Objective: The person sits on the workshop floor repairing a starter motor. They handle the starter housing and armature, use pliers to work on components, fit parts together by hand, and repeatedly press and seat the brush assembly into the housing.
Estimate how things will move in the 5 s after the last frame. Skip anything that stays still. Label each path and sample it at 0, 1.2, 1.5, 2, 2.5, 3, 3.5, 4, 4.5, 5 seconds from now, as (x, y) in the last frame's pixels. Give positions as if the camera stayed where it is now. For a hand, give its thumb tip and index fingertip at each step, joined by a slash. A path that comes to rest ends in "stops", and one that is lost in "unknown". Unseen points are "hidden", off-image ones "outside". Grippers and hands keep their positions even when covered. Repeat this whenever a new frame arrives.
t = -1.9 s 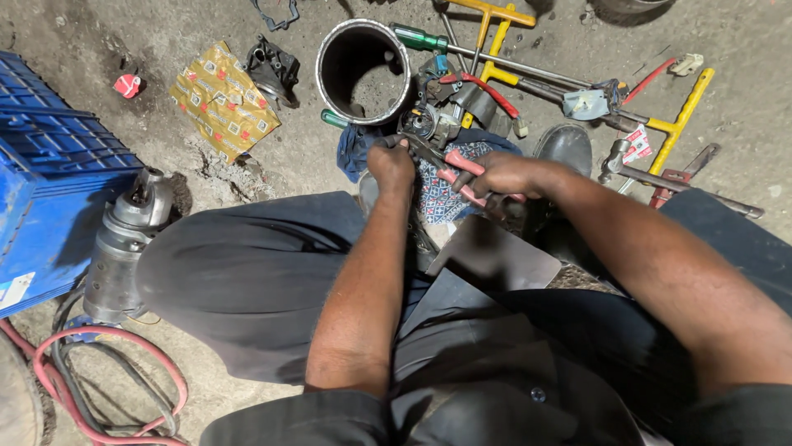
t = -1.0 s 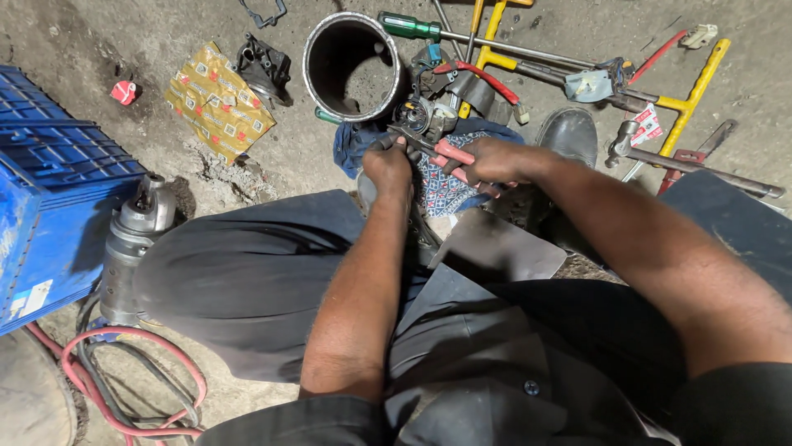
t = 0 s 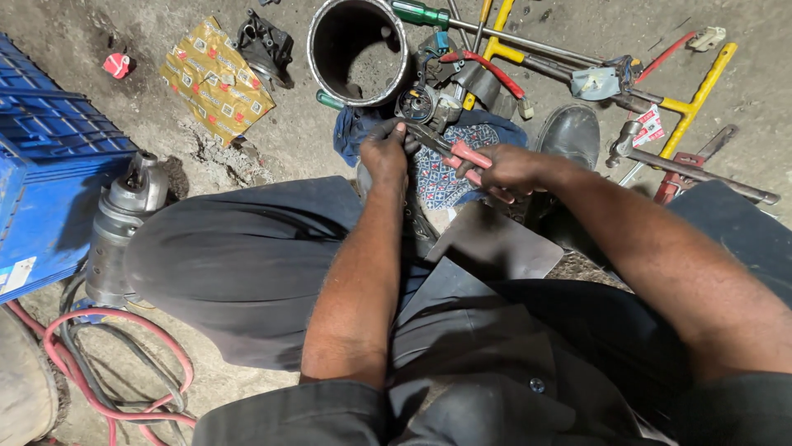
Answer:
pink-handled pliers: (453, 152) (425, 147) (428, 144) (426, 146) (433, 152) (455, 155) (454, 155) (456, 155) (458, 152) (470, 141)
left hand: (402, 124)/(404, 120) (469, 128)/(446, 151) (469, 127)/(444, 152) (463, 128)/(447, 153) (456, 125)/(472, 158) (391, 127)/(380, 124) (380, 124)/(386, 130) (393, 125)/(388, 125) (379, 136)/(373, 132) (375, 124)/(370, 127)
right hand: (487, 188)/(459, 175) (451, 178)/(454, 174) (457, 181)/(458, 178) (461, 186)/(472, 155) (476, 194)/(478, 185) (495, 178)/(482, 172) (492, 179)/(476, 170) (494, 177)/(481, 171) (497, 175)/(479, 170) (501, 166)/(493, 135)

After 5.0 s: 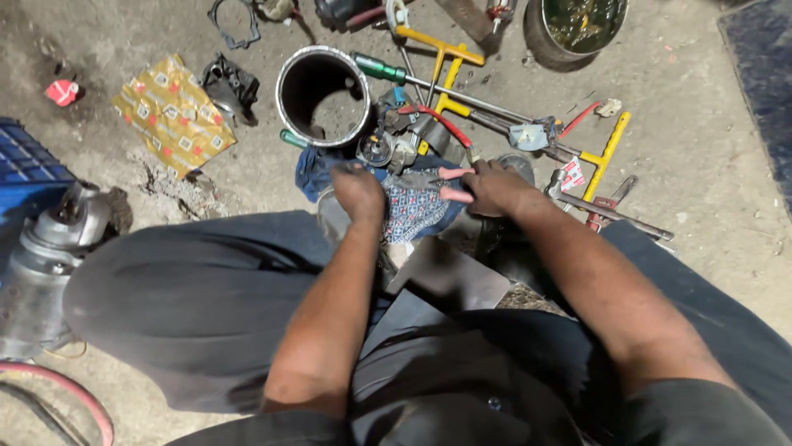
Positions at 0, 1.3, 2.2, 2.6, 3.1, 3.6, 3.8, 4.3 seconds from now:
pink-handled pliers: (443, 183) (473, 178) stops
motor housing with brush assembly and red cable: (384, 147) (384, 147) (384, 147) (384, 147) (414, 147) (423, 144) (421, 157) (422, 169)
left hand: (356, 163)/(351, 165) (357, 127)/(359, 121) (379, 170)/(381, 166) (375, 152)/(373, 144) (387, 156)/(388, 157) (402, 165)/(408, 167) (411, 180)/(420, 184) (412, 191)/(413, 192)
right hand: (472, 207)/(464, 180) (440, 74)/(439, 63) (394, 173)/(399, 161) (416, 157)/(424, 142) (438, 149)/(435, 137) (452, 138)/(436, 124) (434, 140)/(421, 131) (443, 158)/(433, 136)

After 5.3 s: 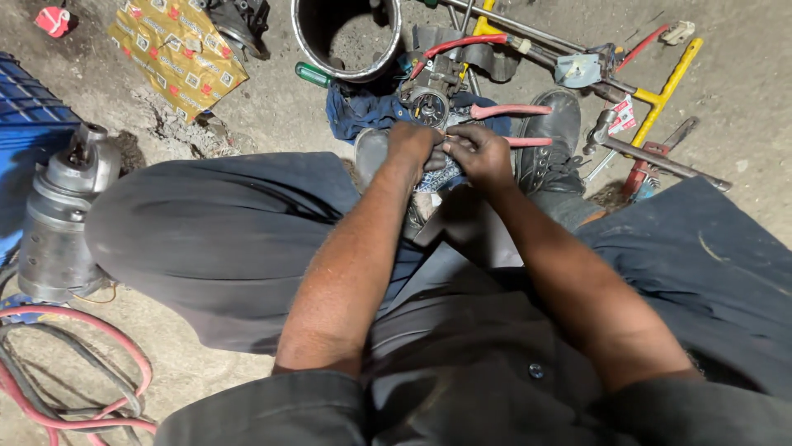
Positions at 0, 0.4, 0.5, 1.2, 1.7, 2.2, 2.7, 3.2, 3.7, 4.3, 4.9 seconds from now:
left hand: (441, 132)/(441, 135) (443, 129)/(442, 130) (443, 128)/(443, 130) (444, 130)/(450, 131) (446, 128)/(451, 122) (440, 127)/(445, 116) (442, 126)/(444, 120) (429, 122)/(430, 117) stops
right hand: (448, 144)/(449, 134) (450, 139)/(448, 136) (450, 139)/(449, 136) (448, 139)/(447, 134) (454, 128)/(450, 130) (465, 123)/(454, 126) (448, 130)/(447, 121) (458, 125)/(455, 118) (444, 123)/(448, 114) stops

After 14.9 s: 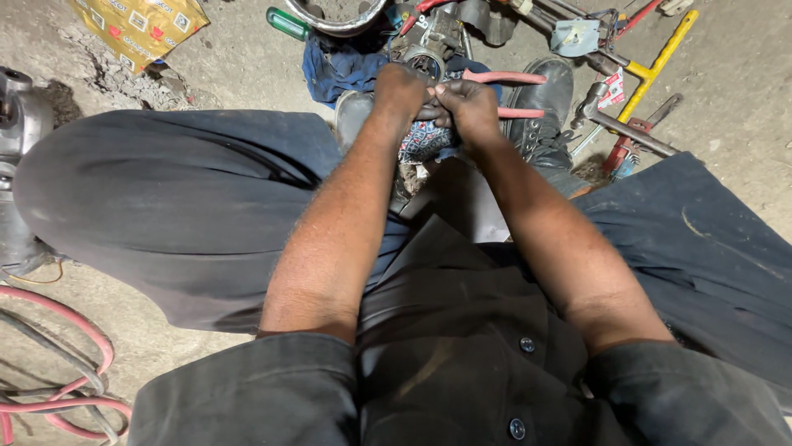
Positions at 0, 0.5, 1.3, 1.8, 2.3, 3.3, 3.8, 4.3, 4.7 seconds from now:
motor housing with brush assembly and red cable: (423, 58) (423, 58) (424, 72) (430, 54) outside outside outside outside outside
left hand: (426, 84)/(437, 81) (428, 91)/(432, 84) (390, 79)/(388, 68) (413, 62)/(406, 35) outside outside outside outside outside
right hand: (436, 86)/(430, 90) (456, 69)/(456, 63) (441, 65)/(455, 45) (445, 75)/(446, 69) (429, 63)/(438, 46) (344, 19)/outside outside outside outside

